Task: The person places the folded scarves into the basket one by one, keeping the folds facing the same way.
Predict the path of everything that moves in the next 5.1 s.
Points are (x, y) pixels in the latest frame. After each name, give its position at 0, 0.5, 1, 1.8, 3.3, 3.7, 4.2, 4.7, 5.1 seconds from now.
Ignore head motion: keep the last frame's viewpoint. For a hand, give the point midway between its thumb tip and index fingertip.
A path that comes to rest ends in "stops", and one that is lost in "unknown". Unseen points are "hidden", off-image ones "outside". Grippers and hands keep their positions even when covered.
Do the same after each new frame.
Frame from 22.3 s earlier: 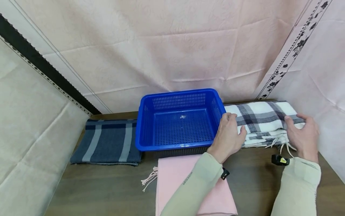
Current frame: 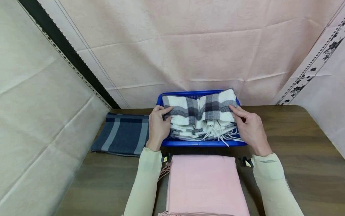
left hand: (170, 111) (170, 111) (170, 112) (170, 113) (169, 114) (168, 114) (170, 118) (172, 125) (174, 118)
right hand: (229, 109) (229, 109) (229, 110) (228, 110) (227, 113) (228, 114) (229, 117) (223, 121) (216, 124)

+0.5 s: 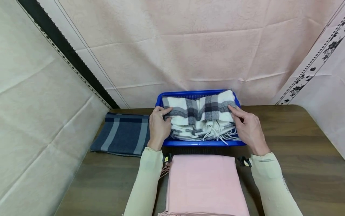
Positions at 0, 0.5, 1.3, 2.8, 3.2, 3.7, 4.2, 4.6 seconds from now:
left hand: (170, 111) (170, 112) (170, 113) (169, 113) (168, 114) (169, 118) (172, 125) (174, 118)
right hand: (228, 109) (228, 110) (228, 110) (226, 113) (228, 113) (228, 117) (223, 121) (215, 124)

